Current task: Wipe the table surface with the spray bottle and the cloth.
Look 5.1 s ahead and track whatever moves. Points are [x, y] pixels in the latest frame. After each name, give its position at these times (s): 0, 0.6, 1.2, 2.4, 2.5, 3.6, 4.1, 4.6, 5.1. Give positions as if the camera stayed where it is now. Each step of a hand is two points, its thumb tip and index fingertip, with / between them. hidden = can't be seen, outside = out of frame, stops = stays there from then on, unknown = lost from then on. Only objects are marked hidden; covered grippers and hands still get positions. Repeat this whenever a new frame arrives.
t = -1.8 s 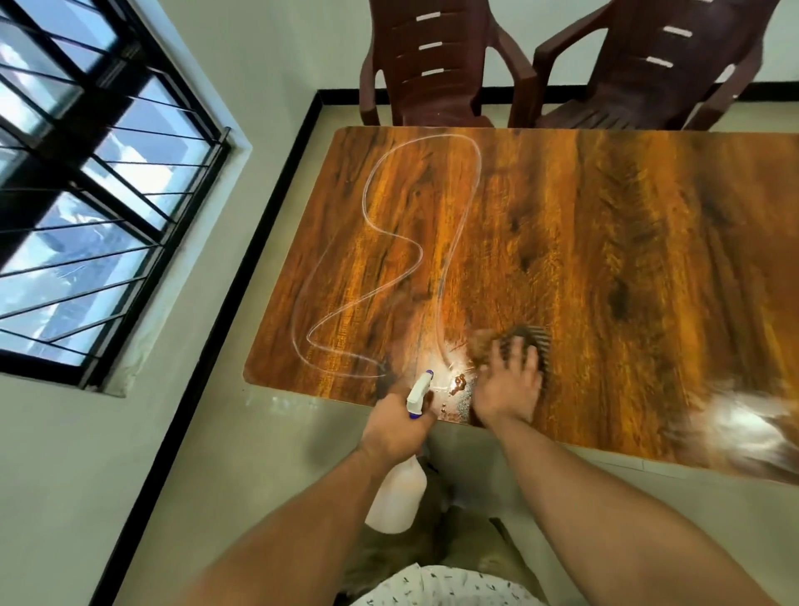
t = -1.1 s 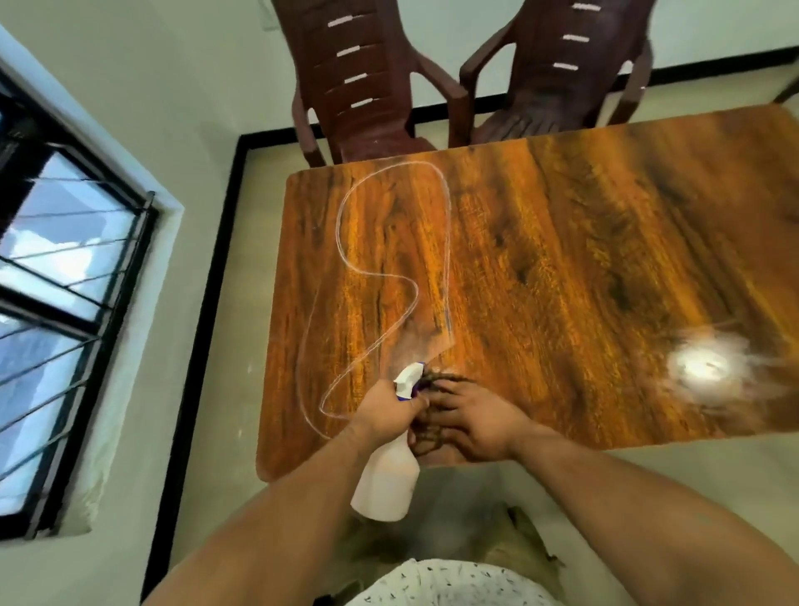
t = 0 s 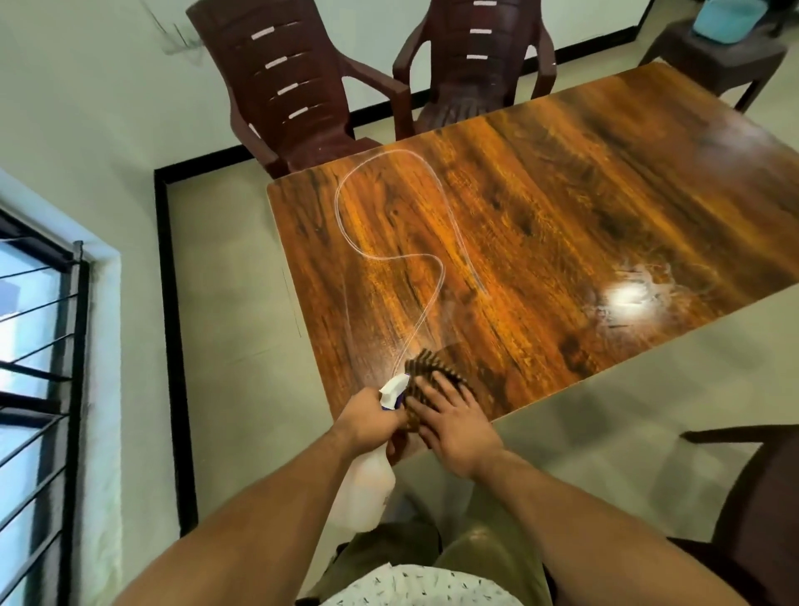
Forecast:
white plastic spray bottle: [370, 471] [392, 411] [427, 318] [403, 210] [400, 209] [388, 212] [402, 258] [410, 385] [395, 521]
brown checked cloth: [432, 379] [463, 297] [463, 252] [426, 165] [417, 181] [376, 156] [431, 189] [436, 311] [483, 370]
left hand: [401, 416]/[398, 416] [419, 360]/[416, 360] [438, 276]/[440, 277] [410, 175]/[410, 171] [405, 174]/[404, 169] [390, 179]/[388, 177] [417, 215]/[405, 221] [434, 318]/[416, 328] [416, 448]/[402, 444]
right hand: [420, 427]/[408, 395] [458, 322]/[450, 297] [469, 273]/[455, 255] [423, 184]/[414, 172] [426, 181]/[412, 173] [380, 169]/[365, 162] [419, 220]/[408, 216] [442, 338]/[423, 320] [462, 408]/[457, 377]

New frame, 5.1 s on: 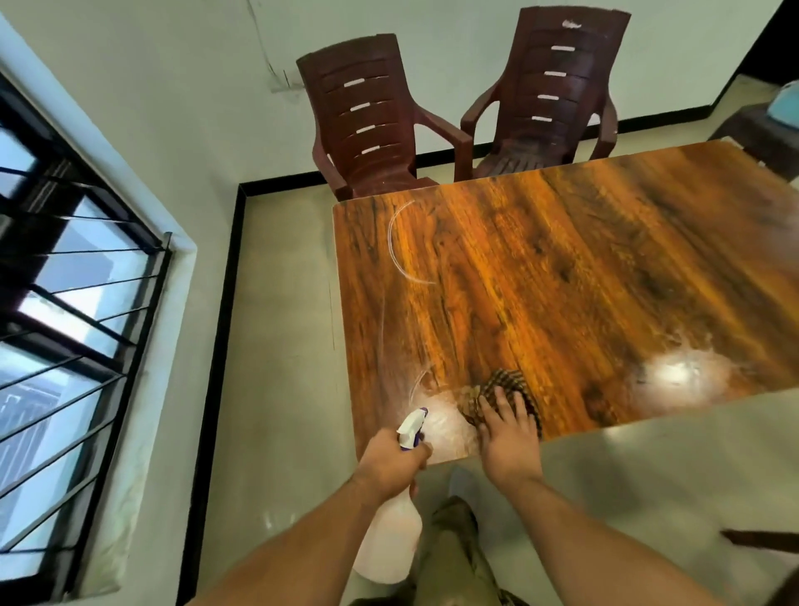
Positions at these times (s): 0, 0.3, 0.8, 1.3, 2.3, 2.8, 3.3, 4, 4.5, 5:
white plastic spray bottle: [393, 517] [372, 553] [351, 522] [318, 508] [313, 375] [304, 349] [298, 303] [326, 262] [320, 259] [324, 230]
brown checked cloth: [501, 397] [447, 427] [396, 428] [377, 421] [397, 333] [416, 315] [411, 308] [358, 284] [416, 258] [431, 230]
left hand: [425, 453]/[412, 448] [403, 485]/[397, 488] [372, 451]/[373, 456] [347, 444]/[347, 445] [348, 334]/[344, 335] [343, 317]/[340, 317] [344, 289]/[340, 285] [368, 251]/[362, 252] [364, 246]/[364, 248] [365, 215]/[362, 215]
right hand: [475, 429]/[475, 399] [457, 454]/[443, 427] [394, 472]/[378, 444] [379, 443]/[364, 413] [376, 358]/[381, 339] [383, 329]/[397, 313] [395, 318]/[418, 303] [347, 296]/[350, 279] [394, 271]/[408, 254] [396, 243]/[411, 230]

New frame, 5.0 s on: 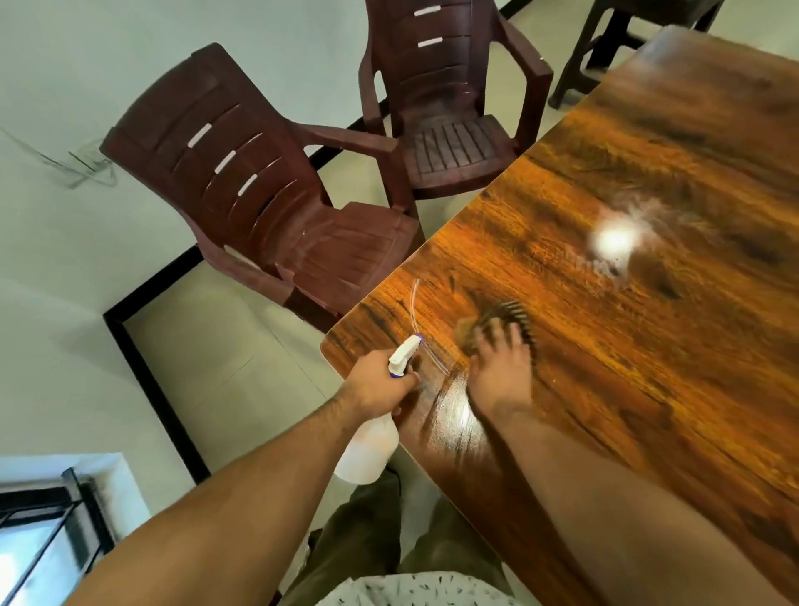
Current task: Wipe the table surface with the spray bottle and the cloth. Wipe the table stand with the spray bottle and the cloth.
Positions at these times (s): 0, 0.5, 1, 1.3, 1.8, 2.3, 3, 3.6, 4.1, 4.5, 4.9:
white plastic spray bottle: [373, 435] [337, 386] [314, 364] [303, 349] [296, 343] [295, 358] [317, 482] [314, 561] [346, 483] [403, 442] [425, 410]
brown checked cloth: [496, 330] [455, 323] [490, 285] [357, 332] [365, 296] [348, 343] [492, 457] [429, 468] [419, 448] [464, 419] [479, 402]
left hand: [411, 372]/[407, 374] [381, 339]/[377, 344] [359, 325]/[359, 326] [340, 309]/[337, 314] [332, 300]/[331, 304] [334, 311]/[331, 316] [375, 442]/[370, 438] [374, 509]/[375, 499] [390, 462]/[386, 459] [426, 421]/[424, 422] [440, 394]/[442, 391]
right hand: [461, 372]/[461, 338] [430, 346]/[443, 318] [457, 293]/[481, 280] [332, 362]/[331, 338] [357, 316]/[356, 297] [319, 374]/[320, 347] [477, 488]/[500, 460] [393, 507]/[393, 468] [429, 459]/[428, 437] [463, 422]/[468, 406] [478, 404]/[487, 398]

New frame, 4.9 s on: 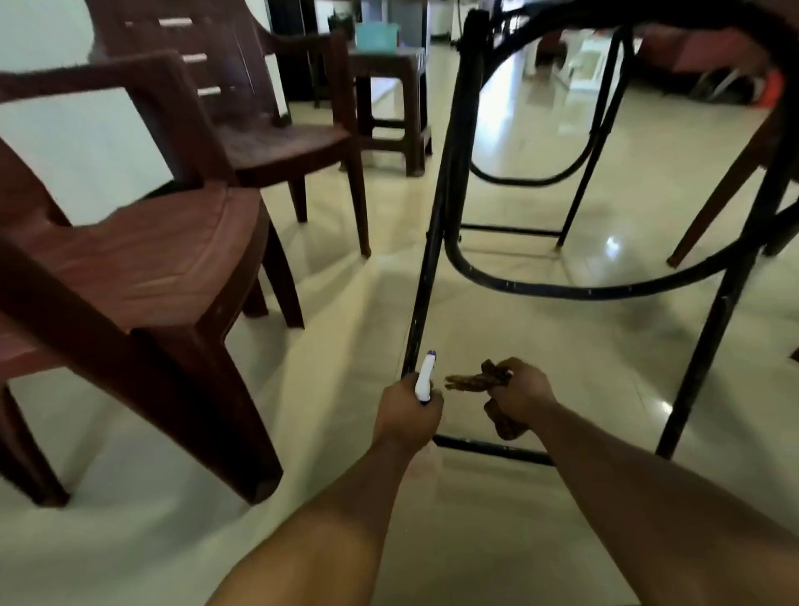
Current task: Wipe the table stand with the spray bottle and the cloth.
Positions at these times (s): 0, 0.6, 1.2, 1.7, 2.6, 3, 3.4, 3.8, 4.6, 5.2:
white plastic spray bottle: [424, 454] [413, 389] [402, 433] [388, 474] [410, 399] [406, 394] [399, 387] [397, 383] [386, 390] [366, 423]
brown checked cloth: [493, 389] [436, 284] [426, 300] [419, 362] [459, 244] [432, 268] [427, 237] [400, 250] [406, 254] [395, 356]
left hand: [436, 396]/[434, 397] [420, 318]/[428, 310] [415, 357]/[407, 369] [396, 412]/[392, 421] [420, 327]/[417, 335] [416, 318]/[412, 326] [398, 315]/[390, 329] [395, 310]/[388, 323] [385, 314]/[380, 325] [370, 351]/[365, 360]
right hand: [495, 390]/[498, 376] [429, 273]/[417, 273] [434, 324]/[413, 285] [431, 376]/[406, 351] [456, 266]/[460, 247] [452, 287]/[423, 257] [435, 264]/[416, 239] [432, 248]/[424, 204] [439, 252]/[420, 206] [407, 362]/[386, 332]

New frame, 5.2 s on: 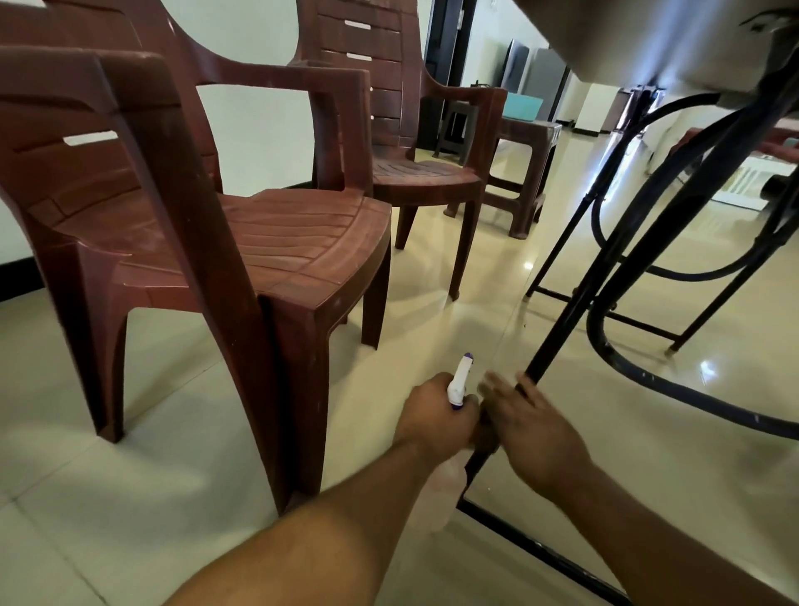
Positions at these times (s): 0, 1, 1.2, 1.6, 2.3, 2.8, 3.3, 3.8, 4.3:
white plastic spray bottle: [443, 477] [453, 483] [442, 494] [451, 494] [412, 520] [391, 521] [403, 526] [400, 515] [399, 517]
brown checked cloth: [492, 412] [560, 358] [524, 402] [507, 413] [482, 431] [470, 451] [430, 536] [527, 466] [501, 452]
left hand: [468, 397]/[460, 405] [478, 402]/[468, 410] [469, 415]/[461, 422] [480, 419]/[471, 426] [440, 440]/[435, 446] [424, 445]/[414, 449] [431, 445]/[423, 451] [425, 437]/[417, 445] [421, 438]/[415, 446]
right hand: [505, 424]/[487, 381] [535, 362]/[536, 380] [500, 395]/[508, 411] [493, 401]/[499, 404] [505, 479]/[481, 438] [484, 484]/[460, 452] [429, 552]/[418, 508] [522, 480]/[525, 465] [469, 469]/[484, 459]

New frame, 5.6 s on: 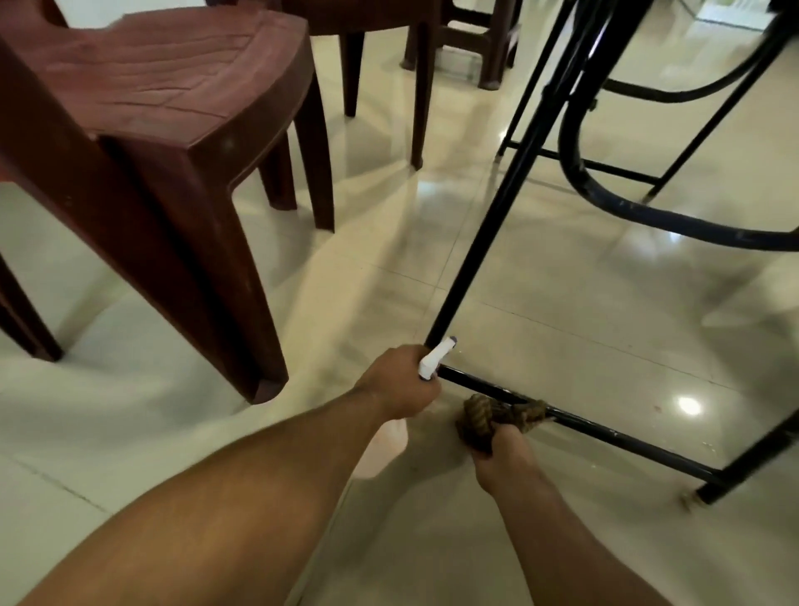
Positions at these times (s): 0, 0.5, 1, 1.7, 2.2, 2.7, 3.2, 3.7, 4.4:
white plastic spray bottle: [387, 436] [456, 500] [558, 535] [581, 549] [521, 504] [478, 478] [403, 437] [350, 435] [378, 432]
brown checked cloth: [494, 419] [547, 422] [645, 467] [714, 510] [614, 438] [564, 417] [544, 413] [538, 413] [580, 429]
left hand: [433, 379]/[431, 385] [510, 441]/[504, 448] [609, 479]/[606, 488] [623, 485]/[616, 492] [555, 429]/[554, 439] [514, 407]/[512, 417] [437, 367]/[428, 376] [386, 365]/[375, 374] [418, 363]/[409, 373]
right hand: [486, 425]/[487, 411] [541, 439]/[537, 416] [640, 482]/[632, 456] [700, 505]/[708, 498] [573, 457]/[566, 404] [545, 455]/[542, 397] [513, 416]/[530, 386] [502, 418]/[510, 383] [530, 419]/[553, 408]

